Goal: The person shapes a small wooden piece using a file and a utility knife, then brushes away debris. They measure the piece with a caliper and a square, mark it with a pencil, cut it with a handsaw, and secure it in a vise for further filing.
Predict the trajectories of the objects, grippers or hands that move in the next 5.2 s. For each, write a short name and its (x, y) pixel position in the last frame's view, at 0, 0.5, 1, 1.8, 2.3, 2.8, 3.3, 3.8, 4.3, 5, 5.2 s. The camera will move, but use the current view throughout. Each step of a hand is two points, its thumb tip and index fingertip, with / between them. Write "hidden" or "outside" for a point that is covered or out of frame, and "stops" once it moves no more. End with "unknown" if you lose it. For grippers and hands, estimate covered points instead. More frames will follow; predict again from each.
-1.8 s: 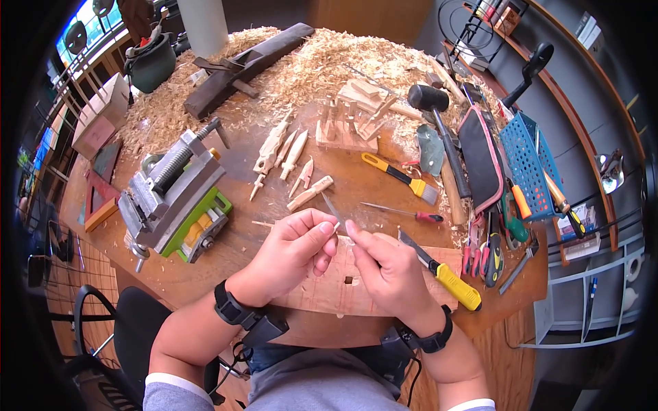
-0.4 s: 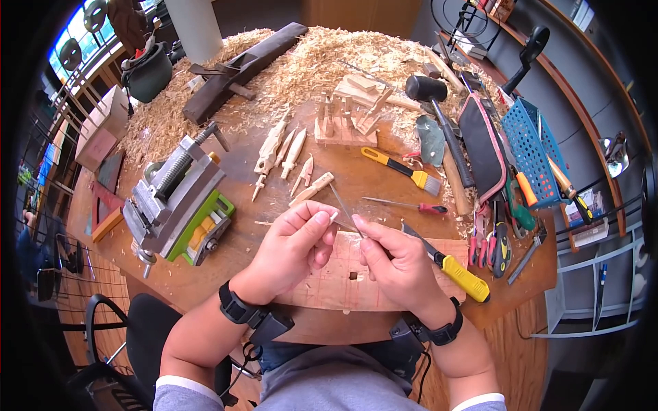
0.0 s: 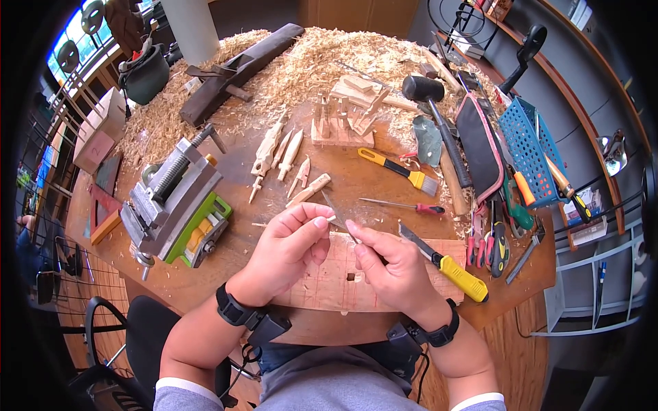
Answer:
flat needle file with red handle: (344, 225) (340, 225) (343, 224) (342, 223) (343, 225) (341, 229) (340, 228) (340, 221) (353, 218) (367, 218) (362, 226)
small thin carved wooden stick: (330, 219) (330, 220) (327, 214) (335, 225) (324, 212) (322, 212) (324, 215) (334, 223) (336, 227) (349, 248) (333, 248)
left hand: (322, 218)/(331, 215) (321, 221)/(329, 217) (317, 216)/(327, 216) (326, 218)/(334, 228) (317, 213)/(325, 212) (314, 211)/(324, 214) (319, 215)/(327, 219) (328, 223)/(332, 230) (331, 226)/(337, 236) (342, 250)/(341, 246) (342, 253)/(339, 244)
right hand: (359, 251)/(349, 224) (356, 250)/(346, 225) (358, 252)/(348, 227) (360, 247)/(350, 221) (358, 251)/(348, 227) (356, 255)/(345, 230) (356, 251)/(346, 227) (361, 247)/(351, 224) (364, 244)/(356, 222) (360, 246)/(356, 246) (360, 247)/(353, 251)

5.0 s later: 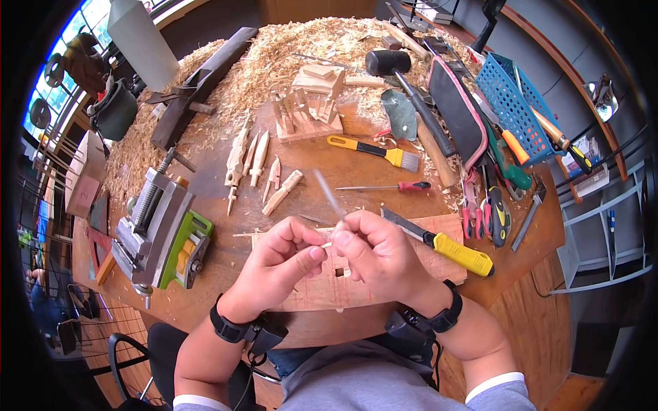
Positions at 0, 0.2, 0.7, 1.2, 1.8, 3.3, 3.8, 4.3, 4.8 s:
flat needle file with red handle: (338, 211) (334, 220) (343, 215) (346, 216) (342, 220) (335, 218) (326, 238) (329, 249) (331, 249)
small thin carved wooden stick: (325, 246) (308, 248) (308, 247) (314, 233) (307, 235) (317, 237) (309, 238) stops
left hand: (317, 249)/(318, 244) (318, 252)/(314, 242) (318, 253)/(313, 242) (304, 238)/(296, 219) (301, 237)/(300, 225) (310, 251)/(308, 241) (303, 250)/(301, 245) (303, 248)/(301, 244) (301, 246)/(299, 243)
right hand: (335, 241)/(333, 242) (335, 242)/(331, 248) (339, 237)/(331, 244) (337, 243)/(336, 246) (335, 249)/(333, 250) (343, 240)/(329, 233) (354, 263)/(336, 242) (357, 273)/(337, 255) (359, 274)/(338, 256)

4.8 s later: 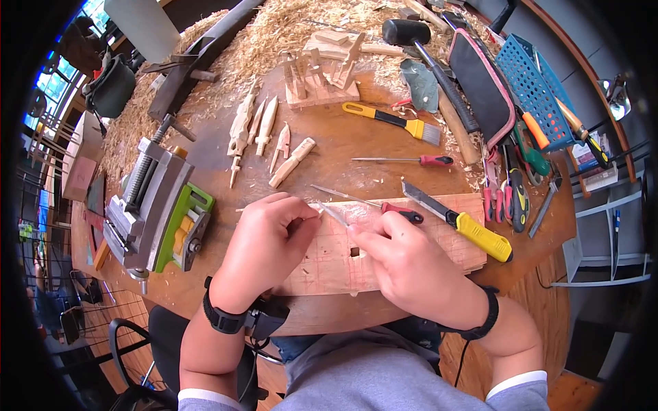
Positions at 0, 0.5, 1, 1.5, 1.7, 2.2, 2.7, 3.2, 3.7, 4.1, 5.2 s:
flat needle file with red handle: (347, 226) (335, 201) (331, 209) (345, 225) (329, 203) (341, 223) (346, 229) (339, 206) (325, 205) (344, 225) (341, 223)
right hand: (379, 255)/(356, 234) (365, 234)/(344, 213) (357, 241)/(337, 218) (371, 255)/(348, 233) (360, 236)/(341, 213) (367, 252)/(344, 231) (374, 258)/(353, 237) (366, 237)/(346, 214) (353, 237)/(336, 215) (370, 254)/(350, 230) (366, 253)/(346, 230)

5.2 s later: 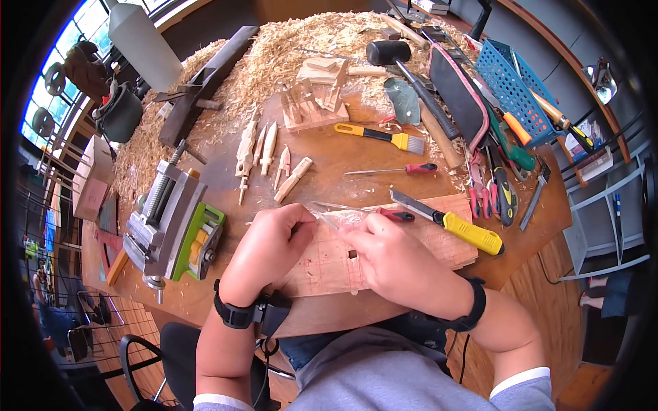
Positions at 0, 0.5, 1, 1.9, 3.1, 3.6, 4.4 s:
flat needle file with red handle: (337, 228) (334, 220) (332, 215) (332, 210) (331, 216) (331, 214) (336, 229)
right hand: (362, 253)/(343, 234) (361, 246)/(341, 230) (357, 240)/(340, 221) (355, 239)/(340, 221) (353, 245)/(340, 227) (354, 242)/(341, 228) (358, 257)/(341, 237)

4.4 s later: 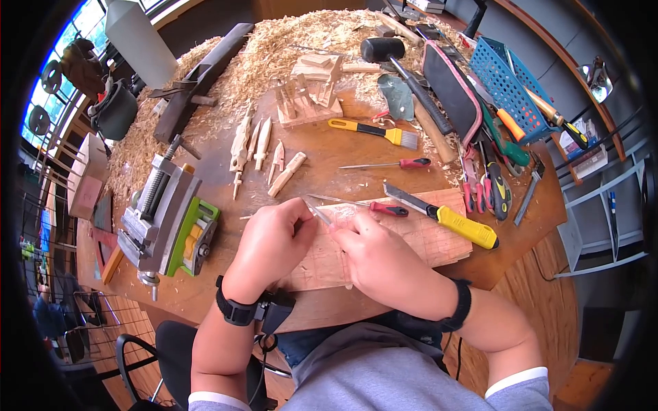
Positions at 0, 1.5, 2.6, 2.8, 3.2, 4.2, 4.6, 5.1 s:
flat needle file with red handle: (330, 223) (333, 222) (330, 197) (348, 191) (357, 156) (340, 190) (333, 198) (336, 201)
left hand: (309, 223)/(304, 226) (308, 220)/(302, 221) (305, 221)/(302, 222) (316, 215)/(319, 212) (321, 223)/(322, 218) (320, 219)/(318, 204) (315, 217)/(318, 207) (308, 211)/(314, 202)
right hand: (353, 251)/(335, 231) (357, 248)/(339, 226) (348, 220)/(338, 205) (341, 222)/(341, 207) (349, 183)/(348, 190) (339, 220)/(338, 222) (337, 232)/(335, 232) (340, 228)/(334, 230)

